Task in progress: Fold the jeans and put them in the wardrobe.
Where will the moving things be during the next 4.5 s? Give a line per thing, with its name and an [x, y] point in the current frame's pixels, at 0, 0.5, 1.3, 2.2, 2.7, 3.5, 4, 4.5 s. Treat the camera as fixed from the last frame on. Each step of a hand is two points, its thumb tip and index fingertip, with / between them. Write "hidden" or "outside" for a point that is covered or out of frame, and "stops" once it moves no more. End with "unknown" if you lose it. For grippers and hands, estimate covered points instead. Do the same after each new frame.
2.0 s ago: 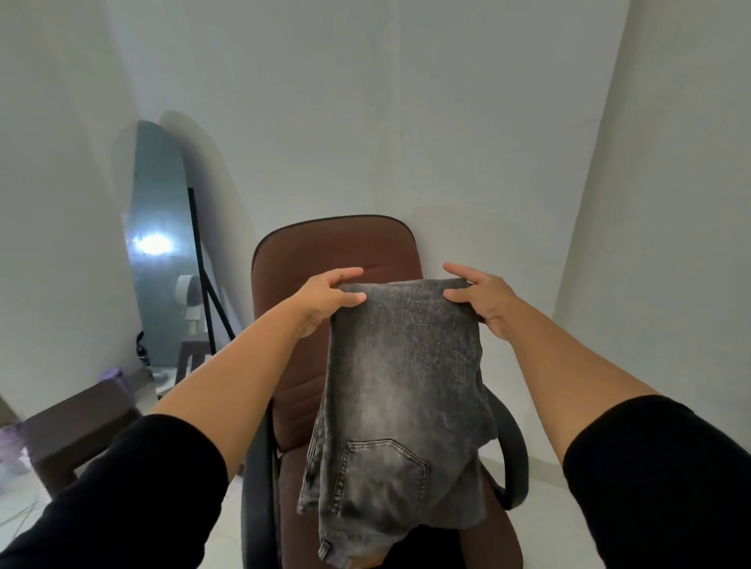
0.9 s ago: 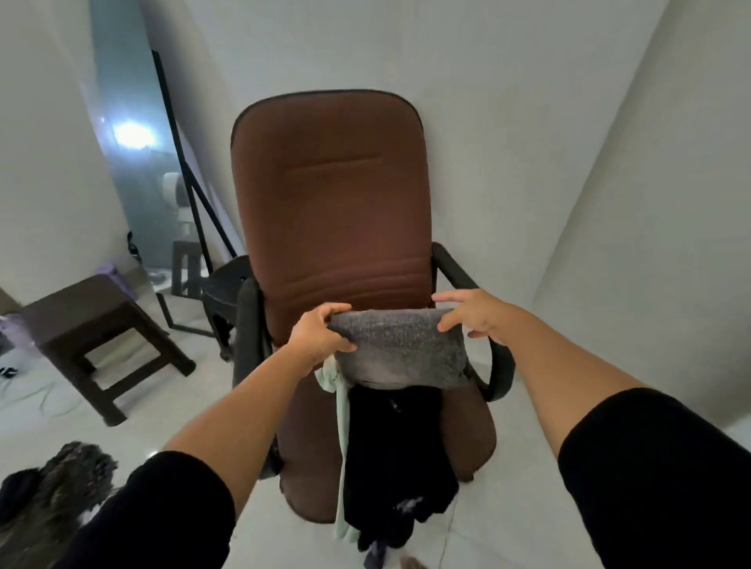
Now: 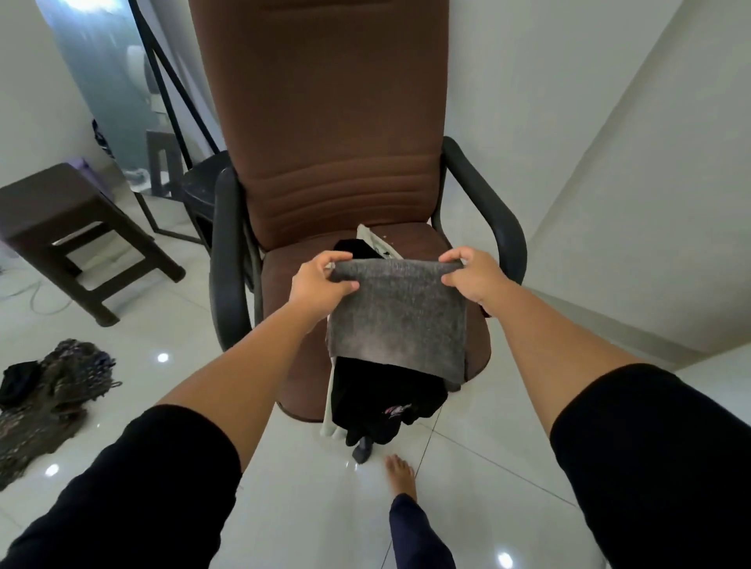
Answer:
gray jeans: [397, 319] [387, 305] [383, 307] [445, 208] outside hidden hidden hidden
left hand: [359, 284]/[353, 257] [375, 281]/[346, 254] [365, 289]/[334, 269] [427, 164]/[409, 121] outside unknown
right hand: [441, 276]/[437, 262] [395, 280]/[405, 257] [389, 288]/[410, 266] [475, 174]/[531, 144] outside unknown

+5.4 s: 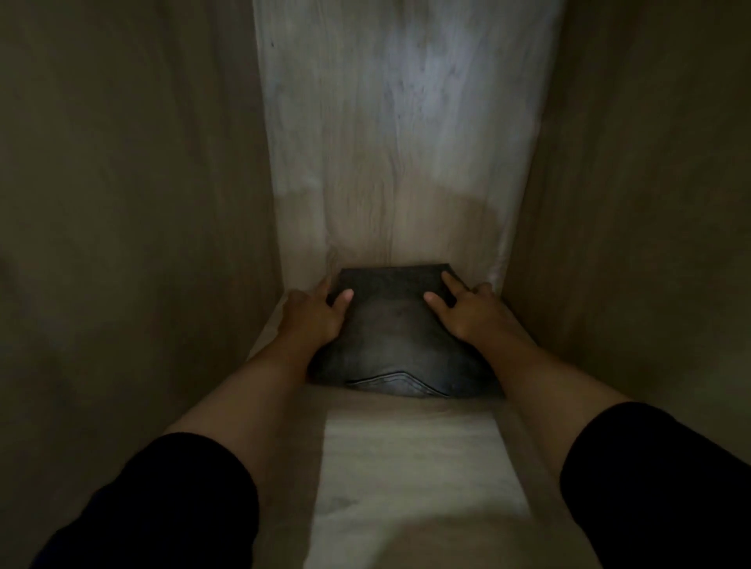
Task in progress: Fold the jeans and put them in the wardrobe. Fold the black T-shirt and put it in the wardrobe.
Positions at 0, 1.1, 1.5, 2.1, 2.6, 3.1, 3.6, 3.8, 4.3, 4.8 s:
gray jeans: [397, 331] [422, 300] [422, 300] hidden hidden hidden hidden hidden hidden hidden

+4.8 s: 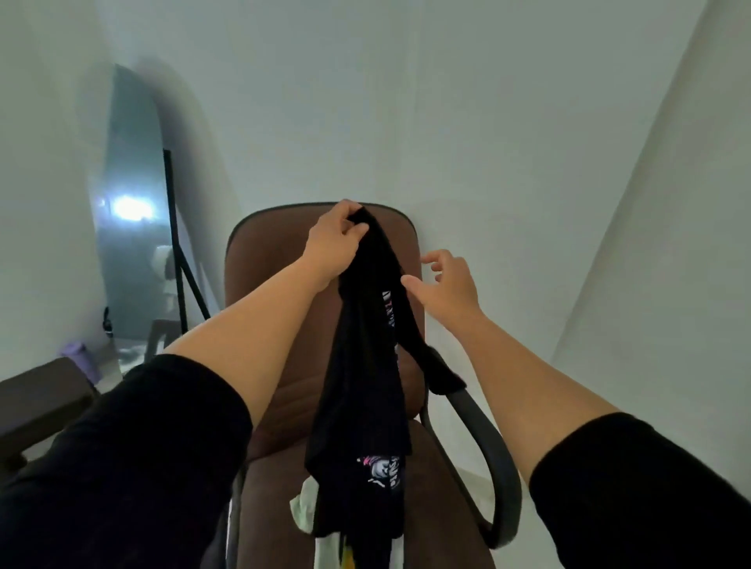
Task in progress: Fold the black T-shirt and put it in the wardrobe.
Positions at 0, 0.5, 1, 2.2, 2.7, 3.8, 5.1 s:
black printed T-shirt: [367, 387] [376, 332] [368, 382] [344, 393] [311, 412] [323, 404] [357, 380]
left hand: [364, 223]/[368, 217] [353, 166]/[378, 165] [287, 261]/[270, 253] [266, 231]/[250, 243] [343, 217]/[352, 224] [332, 236]/[342, 226] [306, 277]/[313, 280]
right hand: [404, 273]/[419, 262] [379, 261]/[376, 259] [422, 215]/[405, 209] [451, 241]/[454, 246] [352, 214]/[350, 223] [383, 216]/[381, 213] [421, 212]/[417, 198]

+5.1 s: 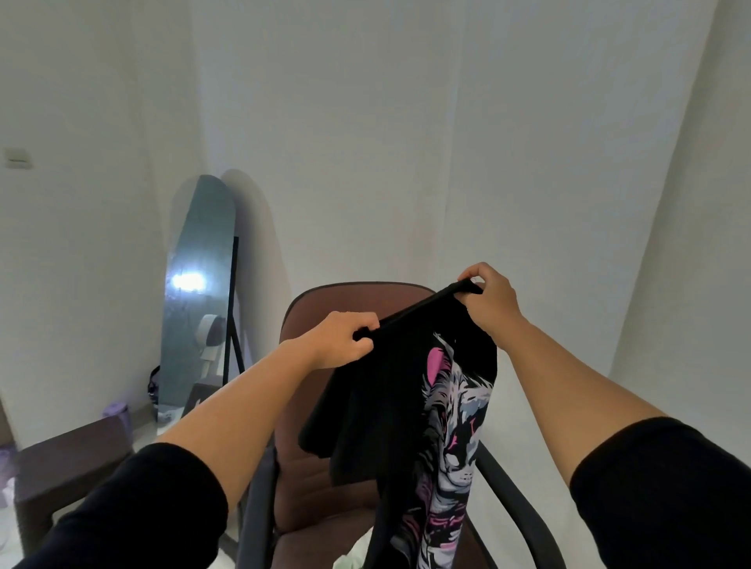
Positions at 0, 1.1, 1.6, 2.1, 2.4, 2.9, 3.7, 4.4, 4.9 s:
black printed T-shirt: [417, 422] [445, 422] [430, 423] [407, 416] [403, 435] outside [417, 556] outside outside
left hand: [368, 341]/[374, 343] [430, 380]/[419, 351] [360, 328]/[346, 327] [371, 320]/[374, 308] [367, 312]/[363, 309] [320, 392]/[332, 421] [374, 449]/[384, 432] [360, 548]/[361, 542] outside/[365, 554]
right hand: [460, 292]/[457, 281] [467, 286]/[450, 270] [459, 304]/[449, 293] [456, 297]/[435, 277] [459, 307]/[440, 284] [466, 351]/[448, 334] [454, 410]/[434, 410] [422, 531]/[406, 531] outside

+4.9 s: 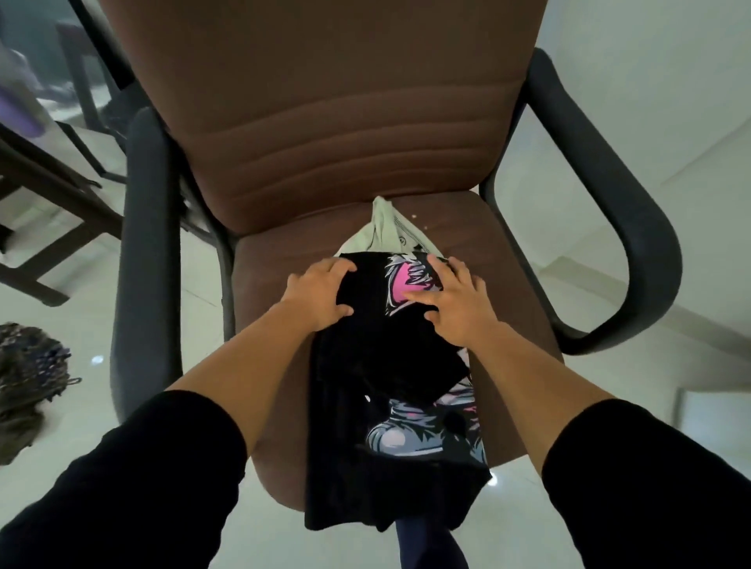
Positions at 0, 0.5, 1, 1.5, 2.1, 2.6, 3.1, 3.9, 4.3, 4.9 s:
black printed T-shirt: [393, 387] [393, 370] [390, 312] [390, 372] [389, 358] [398, 333] [628, 286] hidden hidden hidden
left hand: [351, 308]/[354, 267] [369, 288]/[372, 260] [353, 214]/[355, 187] [372, 439]/[361, 394] [389, 386]/[356, 321] [397, 358]/[352, 278] [618, 348]/[561, 99] unknown
right hand: [425, 311]/[403, 291] [424, 272]/[409, 273] [445, 201]/[419, 198] [440, 434]/[437, 434] [415, 384]/[426, 335] [422, 360]/[439, 292] [689, 359]/outside unknown

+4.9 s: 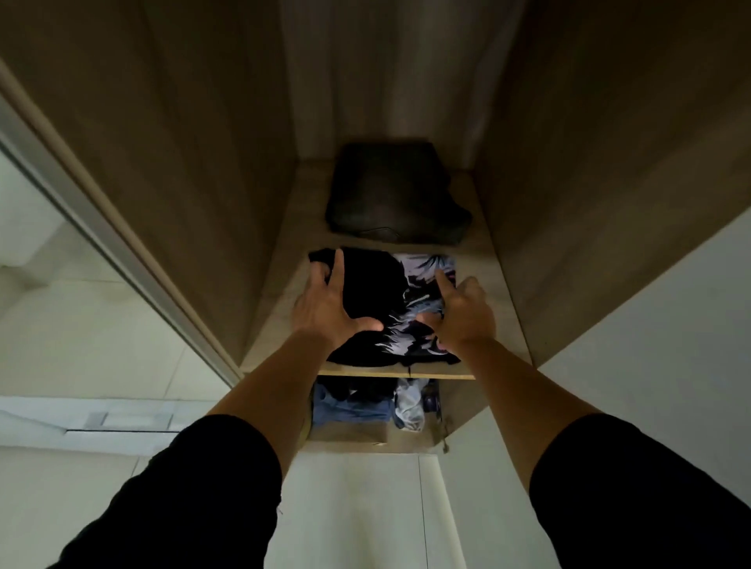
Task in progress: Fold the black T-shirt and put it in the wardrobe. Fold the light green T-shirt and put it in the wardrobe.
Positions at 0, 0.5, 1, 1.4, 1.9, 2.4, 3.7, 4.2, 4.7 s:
left hand: [382, 322]/[338, 247] [368, 296]/[327, 255] [230, 382]/[169, 332] unknown
right hand: [417, 310]/[437, 264] [420, 299]/[438, 266] [356, 334]/[373, 287] outside unknown

